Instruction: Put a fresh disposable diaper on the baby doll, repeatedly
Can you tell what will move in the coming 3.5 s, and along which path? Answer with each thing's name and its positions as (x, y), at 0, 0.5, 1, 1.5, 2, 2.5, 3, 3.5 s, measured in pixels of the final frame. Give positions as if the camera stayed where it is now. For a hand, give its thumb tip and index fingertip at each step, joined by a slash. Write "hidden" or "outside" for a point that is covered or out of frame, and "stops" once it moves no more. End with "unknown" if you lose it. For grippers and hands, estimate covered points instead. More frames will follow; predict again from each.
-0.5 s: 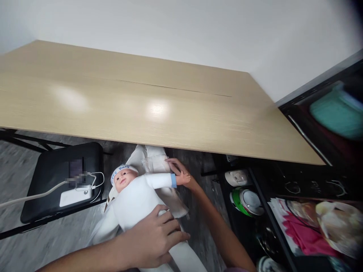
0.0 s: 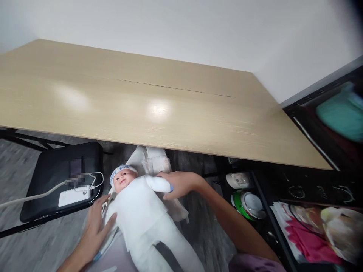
baby doll in white outfit: (143, 215) (157, 242) (160, 136) (156, 118) (158, 100) (161, 86) (161, 80) (160, 79)
left hand: (115, 212)/(113, 200) (114, 229)/(118, 202) (136, 123)/(131, 111) (134, 106)/(128, 100) (139, 92)/(132, 86) (143, 81)/(136, 74) (138, 75)/(131, 75) (133, 77)/(128, 75)
right hand: (162, 194)/(158, 181) (200, 196)/(184, 181) (188, 129)/(193, 125) (178, 113)/(184, 111) (176, 98)/(183, 95) (177, 85)/(184, 80) (181, 85)/(187, 80) (183, 85)/(187, 79)

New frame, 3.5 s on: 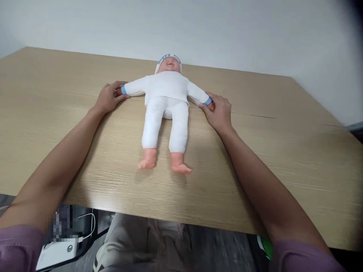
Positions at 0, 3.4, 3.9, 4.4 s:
white disposable diaper: (168, 246) (171, 225) stops
right hand: (200, 103)/(205, 94) outside outside outside

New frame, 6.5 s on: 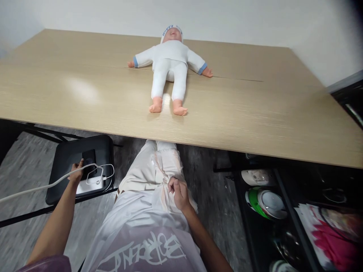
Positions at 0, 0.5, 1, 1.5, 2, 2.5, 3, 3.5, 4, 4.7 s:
baby doll in white outfit: (170, 59) (170, 59) (170, 59) (170, 59) (170, 59) (170, 59) (170, 59) (170, 59) (171, 59) (172, 49)
white disposable diaper: (172, 175) (171, 182) (173, 182) (182, 191) (171, 166) (172, 167) (168, 133) (167, 135) (166, 133) (170, 132)
right hand: (175, 180)/(170, 193) (182, 185)/(185, 184) (177, 179)/(179, 179) (189, 202)/(189, 183) (180, 168)/(182, 167) (164, 142)/(163, 127) (158, 138)/(158, 123) (158, 137)/(157, 122) (158, 137)/(157, 121) (161, 110)/(159, 99)

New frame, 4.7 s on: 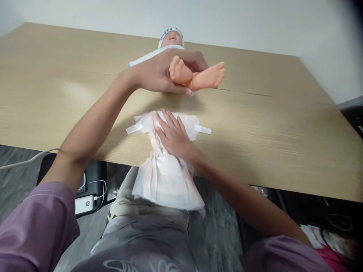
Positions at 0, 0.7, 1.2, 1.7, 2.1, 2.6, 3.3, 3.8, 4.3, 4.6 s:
baby doll in white outfit: (173, 62) (178, 52) (164, 58) (166, 77) stops
white disposable diaper: (168, 159) (162, 111) (162, 113) (162, 113) (162, 113) (162, 115) (167, 92) (172, 76) (169, 92) (174, 95)
left hand: (190, 97)/(205, 81) (194, 69)/(207, 48) (185, 102)/(195, 84) (149, 117)/(158, 106) (139, 118)/(153, 117) (149, 125)/(155, 117) (159, 79)/(154, 82) (171, 45)/(161, 58) (163, 66)/(156, 69) (185, 66)/(180, 64)
right hand: (158, 129)/(156, 115) (157, 83)/(160, 79) (176, 98)/(178, 91) (190, 116)/(177, 110) (189, 122)/(178, 116) (174, 132)/(173, 112) (190, 93)/(185, 96) (184, 62)/(182, 72) unknown

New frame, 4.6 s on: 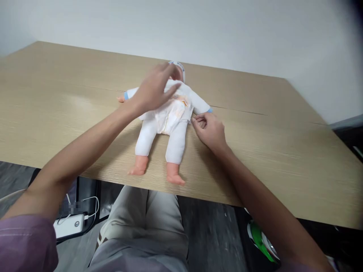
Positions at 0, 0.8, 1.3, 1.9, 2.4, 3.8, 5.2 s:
white disposable diaper: (173, 113) (173, 116) (170, 116) (160, 115) (163, 116) (168, 114) (169, 114)
left hand: (183, 88)/(179, 85) (188, 122)/(191, 101) (181, 110)/(186, 84) (137, 113)/(128, 115) (161, 90)/(156, 98) (164, 133)/(154, 133) (164, 131)/(161, 126)
right hand: (194, 118)/(196, 120) (187, 98)/(196, 111) (188, 114)/(178, 105) (154, 102)/(153, 93) (152, 100)/(155, 87) (166, 134)/(168, 135) (169, 130)/(172, 133)

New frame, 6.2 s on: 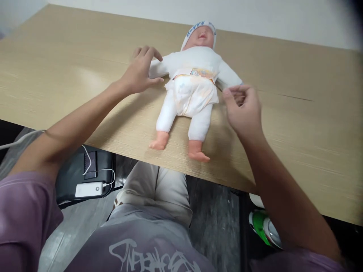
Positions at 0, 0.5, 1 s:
baby doll in white outfit: (193, 76) (194, 73) (238, 164)
white disposable diaper: (192, 92) (192, 92) (257, 213)
left hand: (164, 82)/(162, 64) (163, 70)/(145, 81) (167, 169)/(153, 148)
right hand: (223, 92)/(227, 90) (215, 79)/(231, 88) (256, 128)/(248, 120)

